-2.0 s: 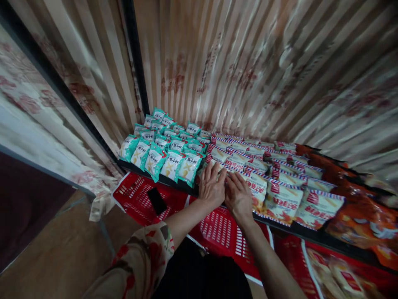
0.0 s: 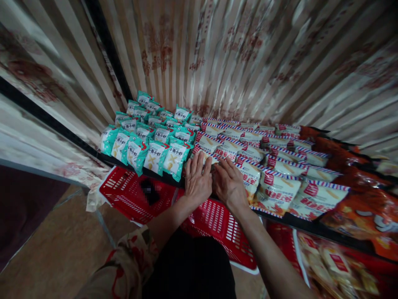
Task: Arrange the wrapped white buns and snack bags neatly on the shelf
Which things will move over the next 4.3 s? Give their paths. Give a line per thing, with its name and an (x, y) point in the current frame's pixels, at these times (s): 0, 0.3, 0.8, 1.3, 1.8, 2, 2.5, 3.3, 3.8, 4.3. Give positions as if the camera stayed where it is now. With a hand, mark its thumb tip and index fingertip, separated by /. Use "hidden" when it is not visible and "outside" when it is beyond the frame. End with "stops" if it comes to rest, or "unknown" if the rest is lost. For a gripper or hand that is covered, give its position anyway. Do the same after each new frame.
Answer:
left hand: (210, 175)/(211, 159) (207, 177)/(208, 159) (203, 184)/(204, 165) (201, 190)/(202, 170) (200, 189)/(202, 169) (200, 189)/(202, 170) (202, 189)/(201, 170) (203, 188)/(203, 170) (200, 187)/(201, 170) (201, 184)/(202, 168)
right hand: (216, 176)/(213, 166) (216, 177)/(212, 165) (218, 176)/(213, 163) (221, 172)/(213, 162) (218, 166)/(211, 158) (218, 162)/(213, 153) (216, 153)/(213, 145) (218, 153)/(214, 147) (214, 159)/(212, 157) (214, 154)/(210, 155)

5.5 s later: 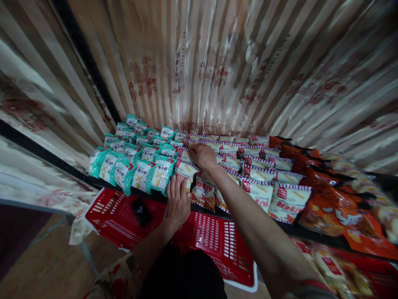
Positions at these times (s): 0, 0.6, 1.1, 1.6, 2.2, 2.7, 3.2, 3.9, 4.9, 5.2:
left hand: (187, 194)/(185, 181) (189, 184)/(187, 172) (189, 183)/(184, 170) (166, 188)/(166, 175) (149, 185)/(144, 171) (141, 181)/(134, 167) (122, 179)/(118, 165) (109, 161)/(114, 151) stops
right hand: (191, 151)/(190, 152) (191, 151)/(189, 152) (190, 150)/(189, 150) (162, 163)/(159, 165) (153, 174)/(151, 165) (154, 202)/(154, 190) (132, 186)/(134, 176) (119, 141)/(114, 139) (113, 137)/(116, 138) (114, 136)/(119, 138)

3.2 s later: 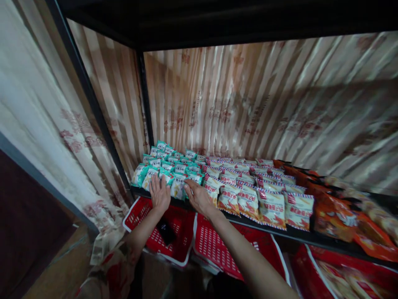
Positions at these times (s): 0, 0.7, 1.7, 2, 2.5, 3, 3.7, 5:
left hand: (167, 186)/(164, 176) (154, 173)/(157, 166) (154, 173)/(156, 166) (153, 172)/(156, 166) (156, 171)/(153, 164) (156, 171)/(152, 164) (154, 170)/(153, 164) (156, 168)/(157, 164)
right hand: (186, 186)/(183, 182) (164, 159)/(159, 157) (153, 156)/(153, 158) (154, 155)/(155, 158) (154, 155)/(155, 158) (153, 155)/(155, 158) (155, 156)/(156, 158) (160, 148)/(162, 151)

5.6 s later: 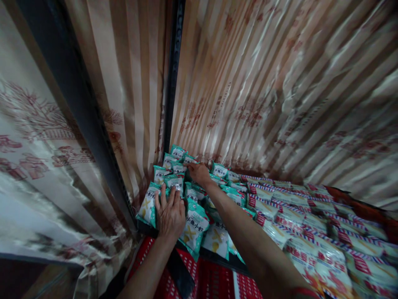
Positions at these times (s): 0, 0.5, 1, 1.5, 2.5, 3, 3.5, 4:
left hand: (181, 201)/(181, 192) (181, 201)/(181, 192) (182, 201)/(181, 192) (179, 209)/(180, 196) (178, 268)/(184, 240) (182, 255)/(185, 231) (181, 244)/(182, 221) (185, 243)/(186, 220)

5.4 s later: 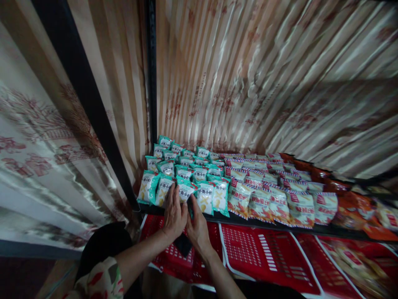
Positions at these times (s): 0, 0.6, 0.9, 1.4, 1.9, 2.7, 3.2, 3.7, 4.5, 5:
left hand: (183, 203)/(179, 187) (190, 214)/(198, 201) (188, 210)/(195, 198) (188, 208)/(196, 197) (189, 207)/(197, 197) (195, 195)/(196, 182) (197, 190)/(196, 179) (196, 186)/(195, 179) stops
right hand: (188, 211)/(191, 195) (193, 211)/(192, 194) (192, 209)/(192, 194) (200, 180)/(194, 173) (191, 169)/(190, 171) (190, 167)/(191, 170) (190, 166)/(190, 169) (190, 166)/(189, 169) (191, 157)/(189, 158) (189, 155)/(189, 157)

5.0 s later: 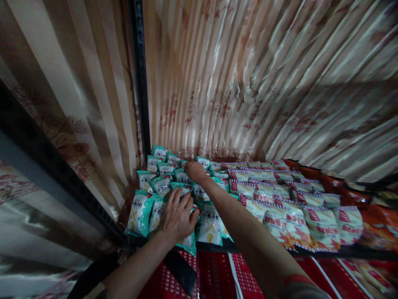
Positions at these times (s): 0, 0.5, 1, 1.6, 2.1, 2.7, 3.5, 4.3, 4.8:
left hand: (197, 210)/(195, 199) (197, 210)/(194, 199) (198, 211)/(194, 200) (197, 211)/(193, 200) (196, 211)/(194, 199) (215, 259)/(223, 240) (209, 254)/(217, 237) (208, 248)/(216, 236) (209, 248)/(217, 236)
right hand: (187, 167)/(186, 169) (186, 168)/(184, 168) (228, 215)/(221, 205) (216, 246)/(217, 228) (213, 242)/(217, 225) (218, 247)/(218, 228) (213, 190)/(210, 184) (213, 179)/(210, 181) (208, 171)/(204, 170)

